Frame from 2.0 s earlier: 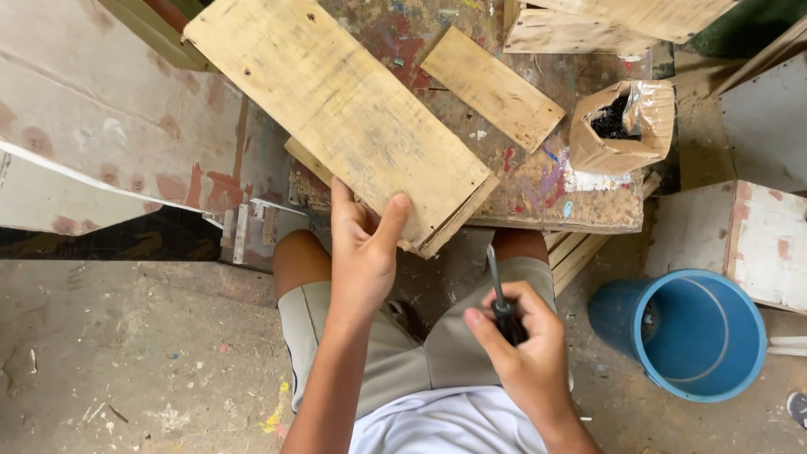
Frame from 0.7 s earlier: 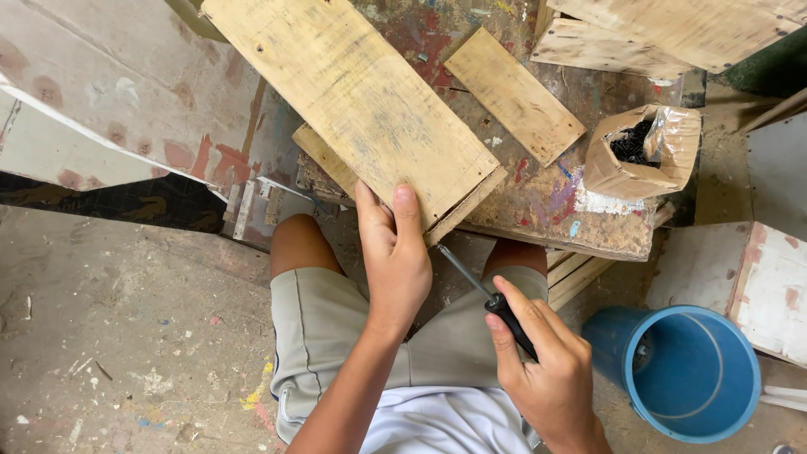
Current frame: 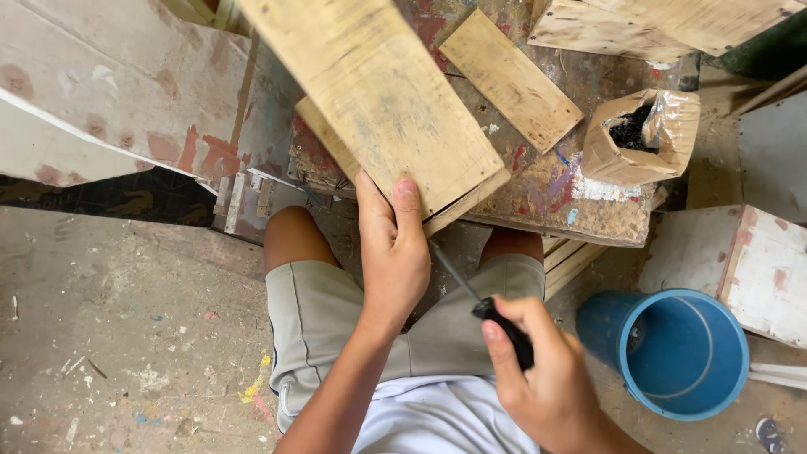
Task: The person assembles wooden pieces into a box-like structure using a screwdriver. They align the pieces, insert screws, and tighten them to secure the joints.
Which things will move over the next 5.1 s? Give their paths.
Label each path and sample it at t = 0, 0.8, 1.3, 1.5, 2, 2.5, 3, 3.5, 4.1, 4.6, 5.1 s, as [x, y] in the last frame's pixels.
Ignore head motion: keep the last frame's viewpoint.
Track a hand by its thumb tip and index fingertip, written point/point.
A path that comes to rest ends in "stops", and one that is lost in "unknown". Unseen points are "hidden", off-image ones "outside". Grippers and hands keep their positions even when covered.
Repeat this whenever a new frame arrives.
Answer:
black-handled screwdriver: [484, 308] [501, 306] [496, 308] [506, 303] [509, 298] [503, 301] [509, 294] [500, 309] [485, 316] [461, 329] [465, 333]
U-shaped wooden frame: [376, 106] [388, 103] [388, 104] [381, 101] [374, 97] [377, 97] [376, 99] [380, 99] [376, 103] [392, 112] [379, 112]
left hand: [407, 186]/[404, 159] [415, 195]/[405, 159] [418, 194]/[402, 159] [418, 199]/[402, 162] [416, 203]/[399, 164] [416, 200]/[407, 169] [416, 203]/[404, 167] [422, 204]/[417, 178] [387, 148]/[405, 147] [393, 158]/[400, 147] [390, 164]/[398, 153]
right hand: [489, 330]/[490, 317] [503, 336]/[522, 312] [511, 341]/[506, 305] [513, 330]/[527, 309] [518, 327]/[535, 300] [514, 336]/[525, 305] [555, 304]/[525, 303] [518, 341]/[503, 324] [494, 344]/[506, 311] [466, 343]/[453, 341] [480, 332]/[453, 338]

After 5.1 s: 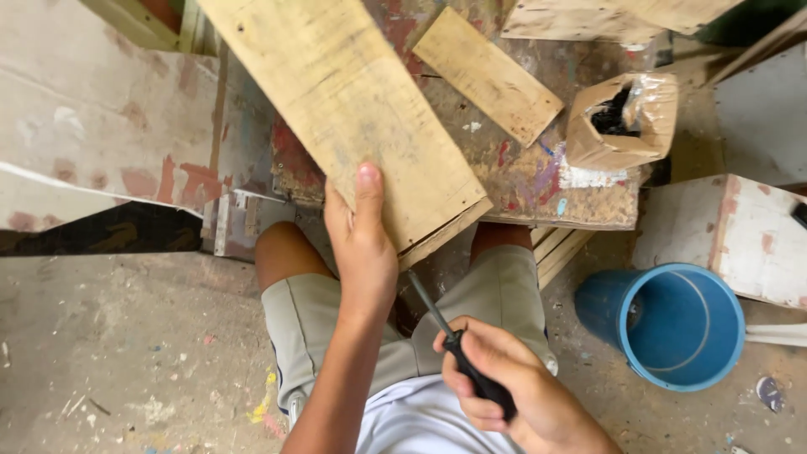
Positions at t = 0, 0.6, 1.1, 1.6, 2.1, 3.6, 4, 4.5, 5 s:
black-handled screwdriver: [454, 342] [451, 340] [449, 343] [457, 344] [459, 344] [467, 340] [480, 330] [475, 325] [489, 318]
U-shaped wooden frame: [348, 119] [337, 119] [348, 114] [340, 112] [346, 112] [347, 104] [328, 106] [332, 113] [321, 126]
left hand: [363, 174]/[373, 160] [356, 182]/[367, 164] [371, 177]/[377, 154] [366, 180]/[373, 160] [362, 182]/[372, 164] [383, 188]/[386, 161] [372, 188]/[371, 157] [370, 183]/[369, 156] [370, 195]/[367, 167]
right hand: [469, 340]/[443, 347] [453, 363]/[446, 348] [434, 373]/[429, 362] [473, 339]/[446, 366] [476, 333]/[454, 354] [468, 362]/[467, 336] [478, 358]/[484, 330] [471, 352]/[473, 324] [489, 343]/[489, 310]

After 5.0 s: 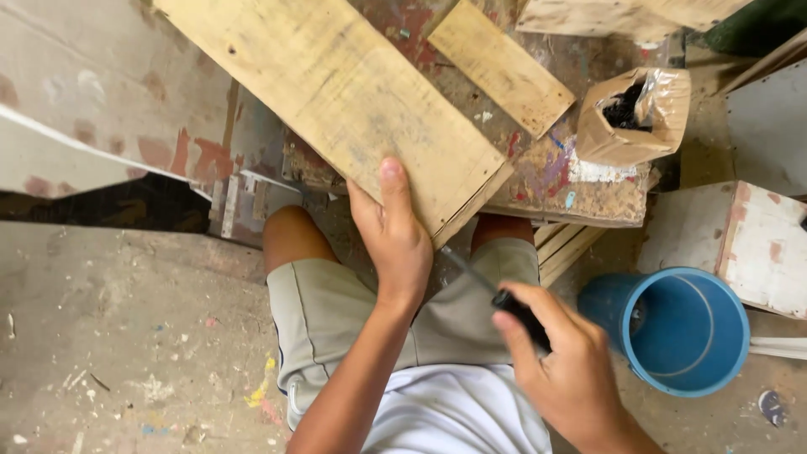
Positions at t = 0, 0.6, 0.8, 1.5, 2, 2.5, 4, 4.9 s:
black-handled screwdriver: [502, 299] [508, 288] [491, 320] [484, 324] [470, 319] [526, 304] [495, 295] [547, 86]
U-shaped wooden frame: [345, 101] [340, 104] [362, 110] [374, 111] [406, 104] [417, 59] [394, 86] [396, 62]
left hand: [390, 170]/[387, 145] [387, 175]/[379, 142] [389, 176]/[385, 146] [394, 175]/[389, 147] [401, 151]/[401, 123] [393, 101]/[407, 71] [397, 190]/[392, 175] [387, 185]/[389, 163]
right hand: [501, 323]/[502, 290] [510, 302]/[505, 267] [503, 314]/[480, 342] [498, 303]/[466, 336] [488, 302]/[457, 329] [541, 295]/[508, 319] [486, 308]/[479, 315] [507, 116]/[571, 52]

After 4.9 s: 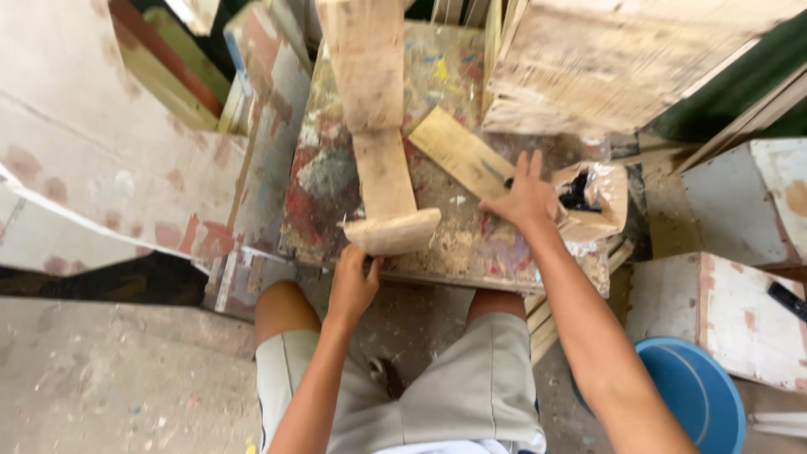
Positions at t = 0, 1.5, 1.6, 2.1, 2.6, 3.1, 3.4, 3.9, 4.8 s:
black-handled screwdriver: [507, 180] [438, 119] [440, 122] [437, 128] [440, 132] [452, 176] [497, 225] [483, 321] [452, 298]
U-shaped wooden frame: [383, 164] [399, 173] stops
rectangular wooden plank: [467, 158] [381, 111] [382, 112] [378, 109] [379, 114] [390, 136] [391, 133] [308, 72] [350, 193]
left hand: [376, 261]/[378, 243] [329, 209]/[320, 175] [327, 179]/[331, 155] [366, 172]/[359, 152] [368, 176]/[362, 156] [361, 175]/[362, 160] [362, 168]/[360, 155] [306, 125]/[288, 85] [344, 255]/[308, 227]
right hand: [476, 203]/[523, 155] [399, 139]/[414, 144] [399, 138]/[415, 143] [398, 135]/[411, 143] [407, 140]/[413, 150] [436, 161]/[426, 183] [478, 214]/[469, 236] [472, 315]/[468, 323] [442, 306]/[443, 309]

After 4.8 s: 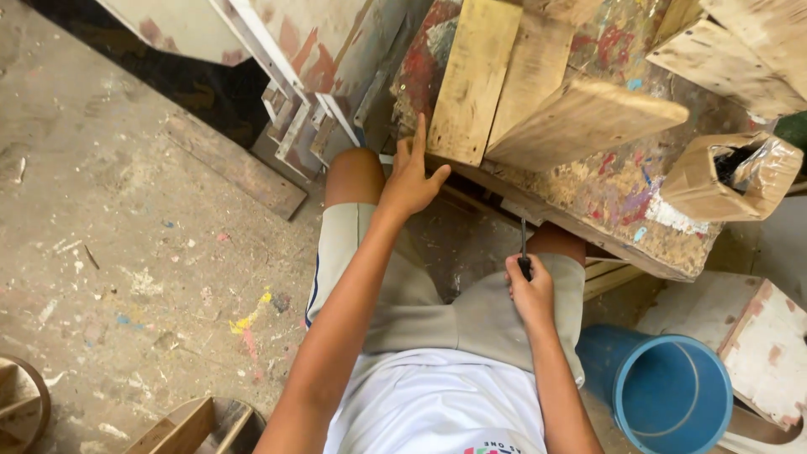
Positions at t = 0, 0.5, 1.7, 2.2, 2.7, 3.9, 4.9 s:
black-handled screwdriver: [525, 256] [493, 227] [538, 215] [502, 251] [489, 273] [476, 323] [508, 271]
left hand: [446, 165]/[420, 118] [318, 266]/[317, 264] [332, 226]/[336, 246] [345, 226]/[354, 233] [339, 246]/[341, 237] [320, 257]/[328, 242] [343, 183]/[349, 192]
right hand: [511, 260]/[509, 264] [483, 235]/[490, 236] [534, 203]/[539, 189] [494, 272]/[507, 258] [492, 300]/[507, 284] [471, 353]/[490, 323] [499, 283]/[487, 279]

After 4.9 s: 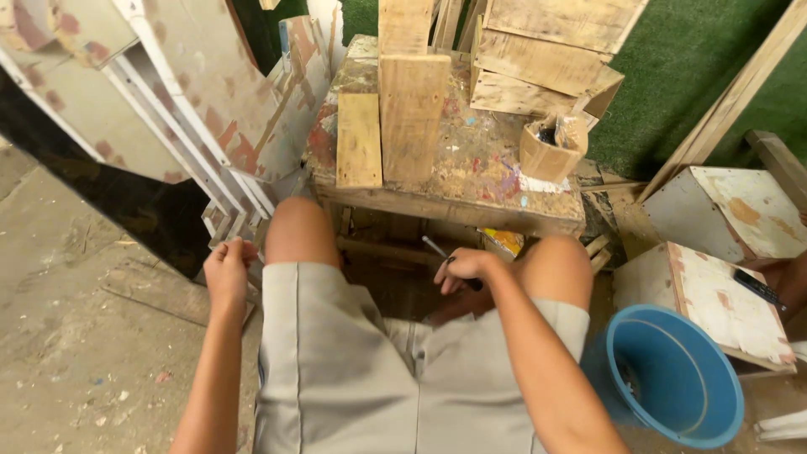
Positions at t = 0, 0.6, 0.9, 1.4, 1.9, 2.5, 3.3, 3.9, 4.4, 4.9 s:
black-handled screwdriver: [451, 261] [465, 181] [464, 151] [445, 131] [437, 126] [421, 118] [429, 45] [422, 60] [430, 91] [436, 97]
U-shaped wooden frame: [410, 107] [410, 107] [410, 107] [410, 107] [410, 107] [410, 107] [410, 107] [410, 107] [377, 11] [382, 13]
rectangular wooden plank: [359, 140] [359, 140] [359, 140] [359, 140] [325, 93] [309, 2] outside outside outside outside
left hand: [239, 240]/[251, 248] [266, 173]/[273, 178] [314, 134]/[317, 133] [338, 119]/[311, 121] [330, 101]/[322, 113] [279, 67]/[283, 84] outside/[332, 8] outside stops
right hand: [448, 275]/[437, 282] [454, 185]/[454, 183] [458, 151]/[460, 141] [447, 134]/[445, 113] [441, 133]/[439, 113] [425, 128]/[427, 108] [418, 37]/[419, 34] [383, 82]/[393, 39] [389, 100]/[417, 50] [396, 98]/[411, 59]

